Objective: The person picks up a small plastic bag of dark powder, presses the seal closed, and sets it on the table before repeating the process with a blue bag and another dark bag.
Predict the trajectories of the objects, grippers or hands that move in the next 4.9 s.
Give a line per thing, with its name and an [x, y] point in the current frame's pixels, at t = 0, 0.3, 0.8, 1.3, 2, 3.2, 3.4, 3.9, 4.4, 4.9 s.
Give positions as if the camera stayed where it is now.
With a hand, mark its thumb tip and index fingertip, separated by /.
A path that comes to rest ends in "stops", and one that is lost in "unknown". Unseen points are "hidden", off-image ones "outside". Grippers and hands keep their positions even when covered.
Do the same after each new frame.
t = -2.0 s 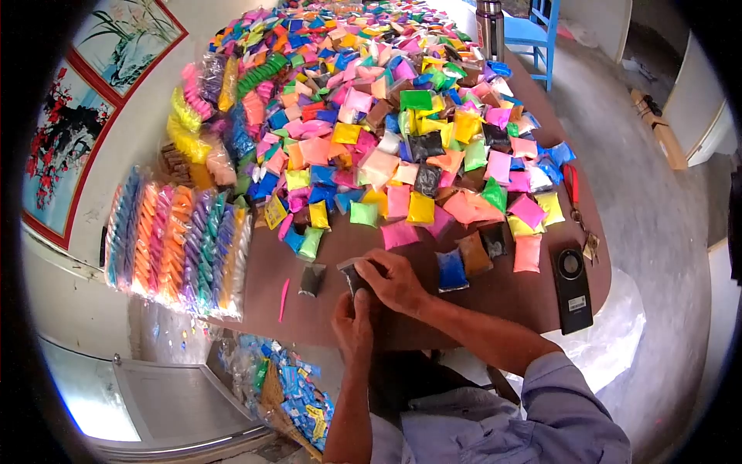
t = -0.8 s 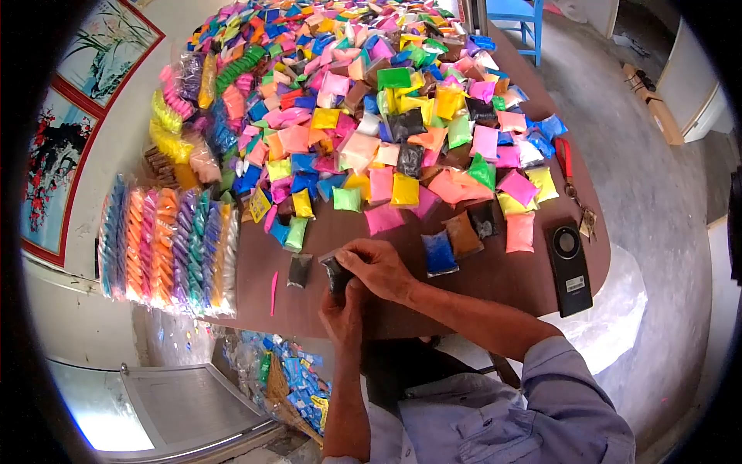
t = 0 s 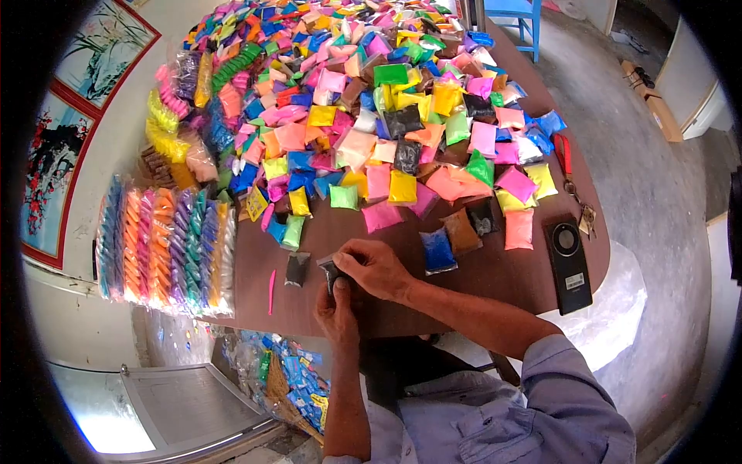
left hand: [339, 281]/[347, 282] [335, 280]/[344, 278] [332, 282]/[341, 275] [329, 280]/[342, 278] [322, 281]/[337, 274] [328, 278]/[343, 281] [333, 277]/[346, 280] stops
right hand: [337, 255]/[339, 262] [336, 260]/[340, 264] [337, 263]/[344, 267] [335, 270]/[346, 272] [334, 272]/[345, 271] [336, 265]/[346, 267] stops

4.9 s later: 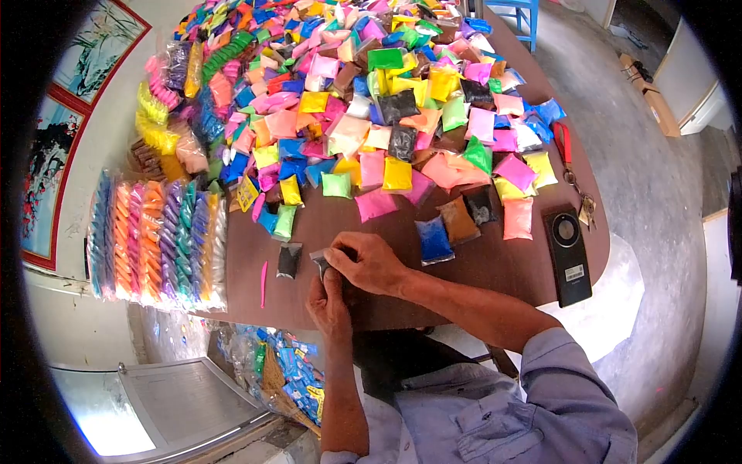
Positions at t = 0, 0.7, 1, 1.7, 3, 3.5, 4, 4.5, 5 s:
small plastic bag of dark powder: [325, 264] [325, 264] [324, 265] [323, 267] [331, 241] [335, 231] [336, 229] [335, 225] [337, 220]
left hand: [327, 271]/[338, 265] [329, 271]/[342, 270] [324, 270]/[337, 269] [320, 271]/[334, 271] [319, 237]/[329, 239] [327, 228]/[334, 233] [330, 227]/[335, 229] stops
right hand: [329, 252]/[335, 254] [330, 251]/[337, 254] [329, 254]/[335, 256] [327, 260]/[336, 260] [336, 233]/[340, 233] [339, 226]/[342, 223] [339, 222]/[344, 221] [339, 219]/[344, 222] [344, 214]/[348, 215]

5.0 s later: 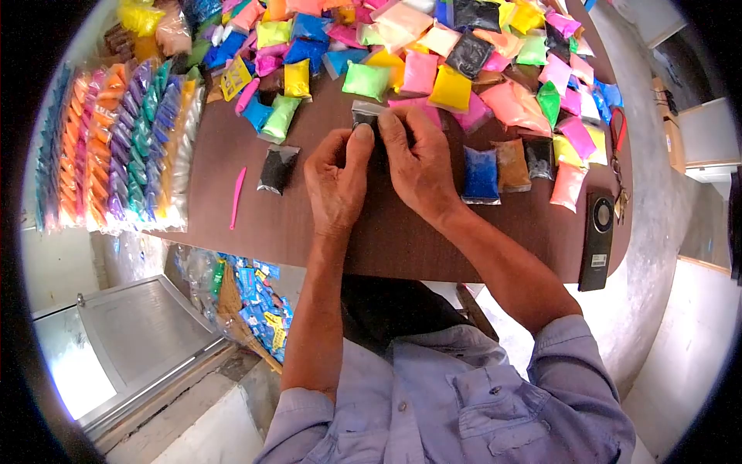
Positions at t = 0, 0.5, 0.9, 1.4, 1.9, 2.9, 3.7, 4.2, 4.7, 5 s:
small plastic bag of dark powder: [369, 123] [370, 123] [367, 126] [363, 127] [361, 132] stops
right hand: [385, 116]/[383, 121] [379, 122]/[380, 119] [378, 123]/[378, 124] [377, 126]/[376, 126] [372, 131]/[374, 128] stops

